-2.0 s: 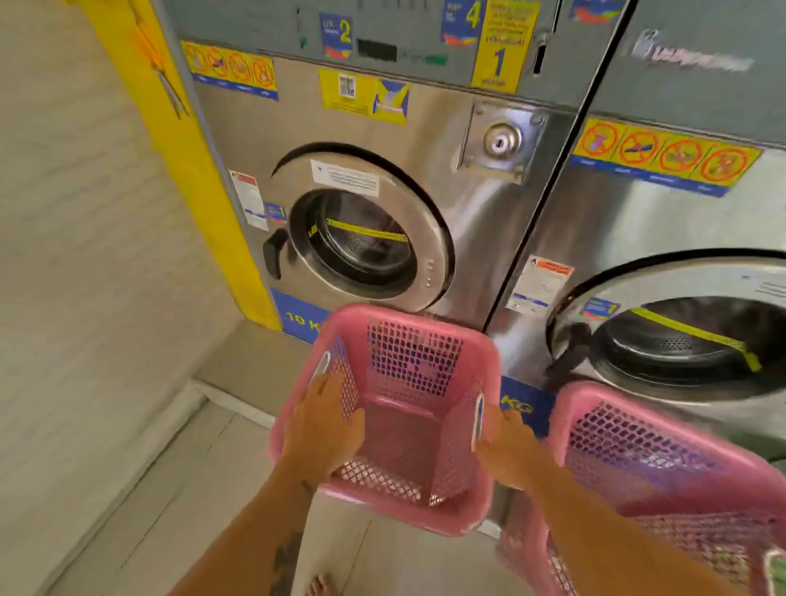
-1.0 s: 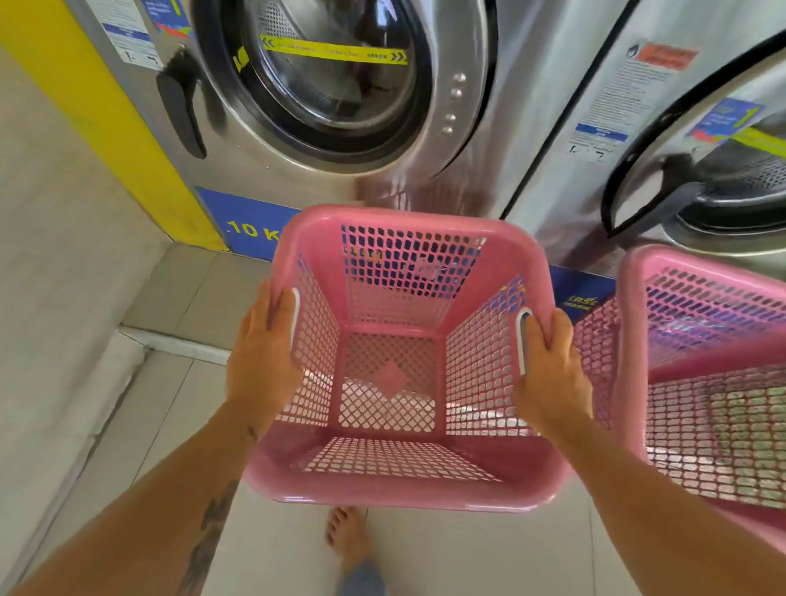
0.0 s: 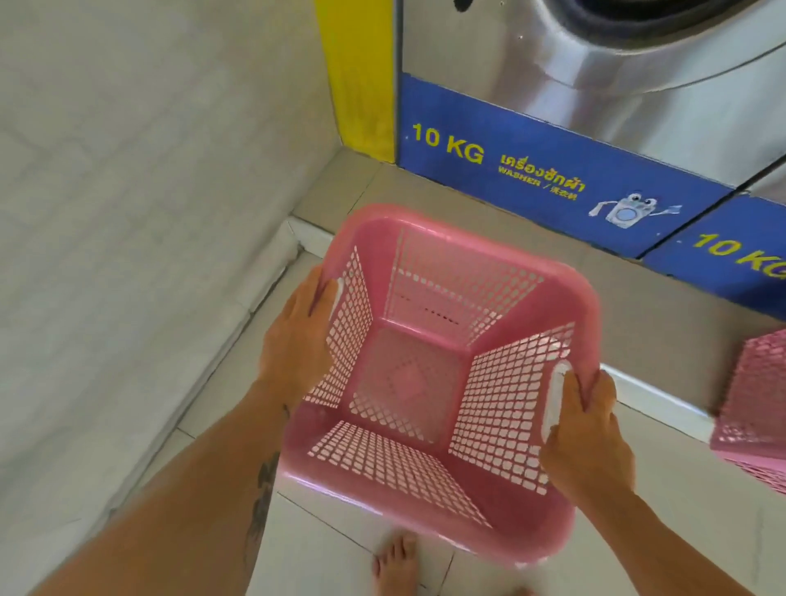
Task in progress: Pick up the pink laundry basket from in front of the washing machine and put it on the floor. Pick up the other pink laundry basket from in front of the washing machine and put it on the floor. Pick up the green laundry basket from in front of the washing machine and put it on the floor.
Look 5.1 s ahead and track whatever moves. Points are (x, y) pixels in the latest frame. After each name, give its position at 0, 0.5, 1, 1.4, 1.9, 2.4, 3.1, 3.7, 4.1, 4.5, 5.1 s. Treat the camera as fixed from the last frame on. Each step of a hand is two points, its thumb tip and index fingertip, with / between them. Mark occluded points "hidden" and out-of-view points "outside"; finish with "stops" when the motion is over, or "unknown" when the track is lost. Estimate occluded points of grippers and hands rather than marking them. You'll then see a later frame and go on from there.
pink laundry basket: (436, 381) (370, 330) stops
pink laundry basket: (755, 412) (755, 412) (755, 412) (755, 412) outside outside outside (742, 537) (731, 531) stops
left hand: (330, 338)/(328, 280) (339, 310)/(350, 282) outside outside outside outside (708, 498)/(741, 436) (668, 504)/(671, 446) outside unknown
right hand: (547, 434)/(567, 375) (551, 407)/(557, 357) outside outside outside outside outside outside outside unknown

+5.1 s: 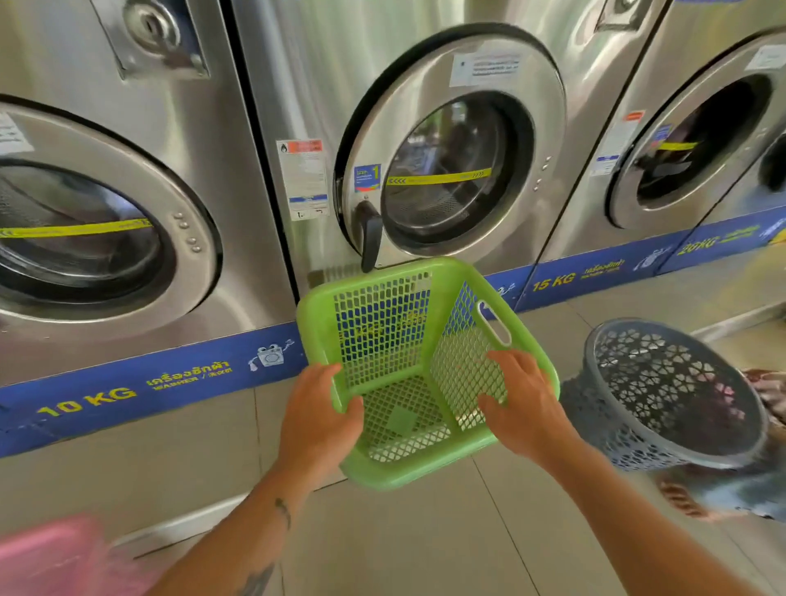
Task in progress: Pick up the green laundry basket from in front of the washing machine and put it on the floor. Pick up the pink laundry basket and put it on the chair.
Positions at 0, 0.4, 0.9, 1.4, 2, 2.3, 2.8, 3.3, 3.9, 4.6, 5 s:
green laundry basket: (424, 369) (423, 378) (434, 383) (433, 499) (384, 570) (375, 580) (369, 594) (369, 594) (369, 594) (369, 594) hidden
left hand: (356, 392)/(334, 357) (343, 385)/(322, 337) (341, 398)/(324, 343) (312, 539)/(308, 458) outside/(246, 552) outside/(246, 558) outside outside unknown
right hand: (483, 395)/(490, 350) (497, 355)/(488, 309) (512, 357)/(503, 318) (553, 490)/(526, 420) (488, 562)/(466, 500) (472, 570)/(465, 504) outside/(433, 532) outside unknown

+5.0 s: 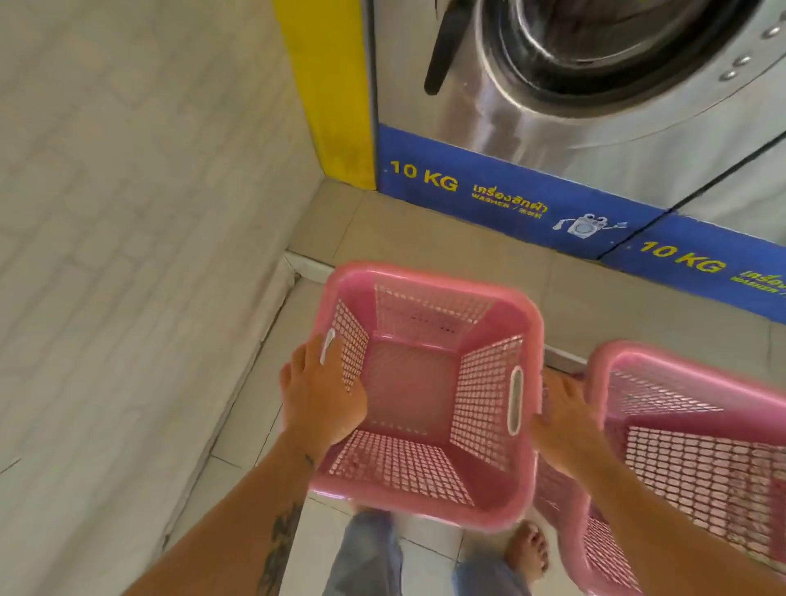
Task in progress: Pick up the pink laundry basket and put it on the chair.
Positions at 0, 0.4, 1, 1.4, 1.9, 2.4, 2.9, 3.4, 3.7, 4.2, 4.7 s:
pink laundry basket: (424, 393) (417, 387) (393, 452) outside hidden hidden hidden hidden hidden hidden hidden
left hand: (356, 384)/(338, 335) (333, 382)/(329, 321) (250, 437)/(224, 375) outside unknown
right hand: (529, 418)/(530, 375) (503, 381)/(522, 338) (529, 379)/(515, 304) (595, 594)/(523, 501) unknown

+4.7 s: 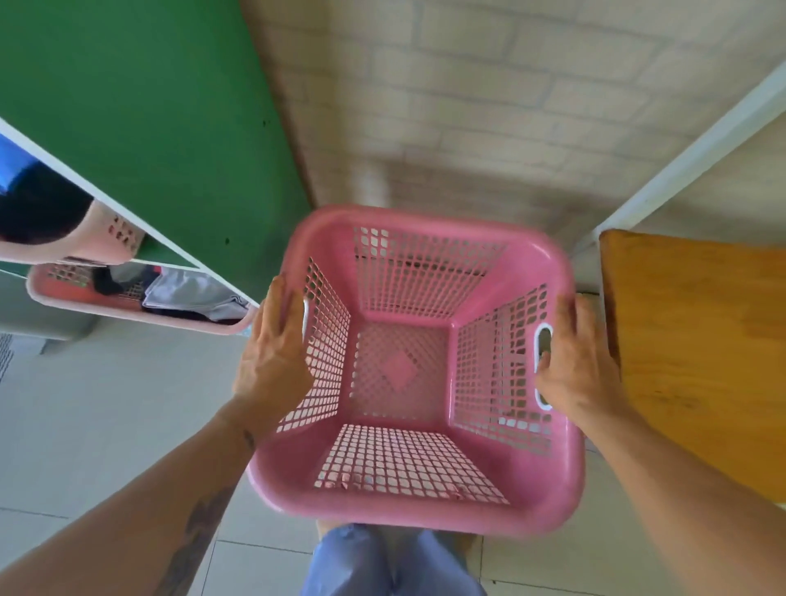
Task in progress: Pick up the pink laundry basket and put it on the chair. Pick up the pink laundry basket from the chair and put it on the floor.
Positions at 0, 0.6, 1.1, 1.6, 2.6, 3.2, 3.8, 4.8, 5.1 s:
pink laundry basket: (420, 371) (658, 571) stops
left hand: (282, 354)/(299, 287) (609, 268)/(655, 223) unknown
right hand: (544, 370)/(560, 300) outside unknown

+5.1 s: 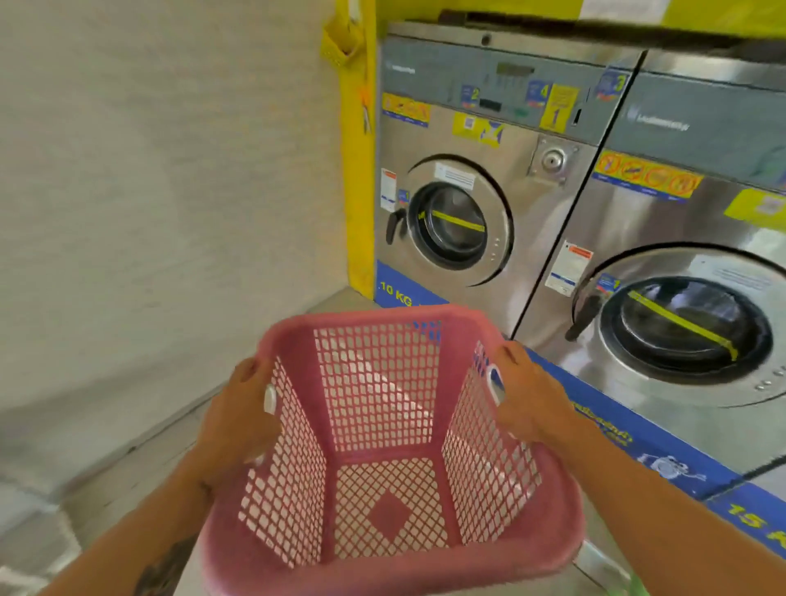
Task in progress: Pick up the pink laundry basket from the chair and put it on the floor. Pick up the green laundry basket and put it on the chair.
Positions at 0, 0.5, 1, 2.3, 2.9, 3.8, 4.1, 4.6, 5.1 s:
pink laundry basket: (387, 455) outside hidden hidden hidden hidden hidden hidden hidden
left hand: (280, 419)/(269, 356) outside unknown
right hand: (498, 401)/(492, 360) (71, 554)/(29, 490) unknown

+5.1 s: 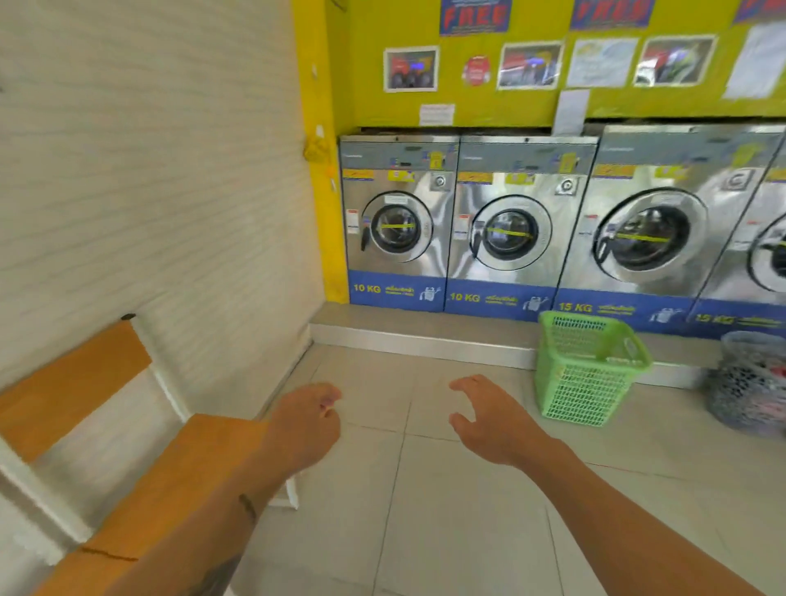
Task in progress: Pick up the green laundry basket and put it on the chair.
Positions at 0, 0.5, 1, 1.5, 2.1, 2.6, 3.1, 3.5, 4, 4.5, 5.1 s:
green laundry basket: (587, 366) (587, 366) (587, 366) (587, 366) (587, 366) (585, 362) (582, 314) (563, 288) (522, 337) (479, 477) outside
left hand: (328, 413)/(340, 397) (477, 301)/(490, 293) (559, 274)/(567, 270) (579, 269)/(580, 266) (567, 308)/(557, 297) (549, 336)/(545, 315) (544, 284)/(536, 269) (537, 269)/(522, 255) (534, 353)/(510, 332) outside unknown
right hand: (450, 413)/(450, 382) (579, 320)/(583, 305) (655, 296)/(659, 288) (667, 277)/(671, 271) (638, 318)/(639, 313) (632, 346)/(622, 329) (631, 278)/(622, 265) (605, 251)/(592, 238) (548, 273)/(524, 260) (473, 359)/(450, 352) (203, 553)/(113, 569)

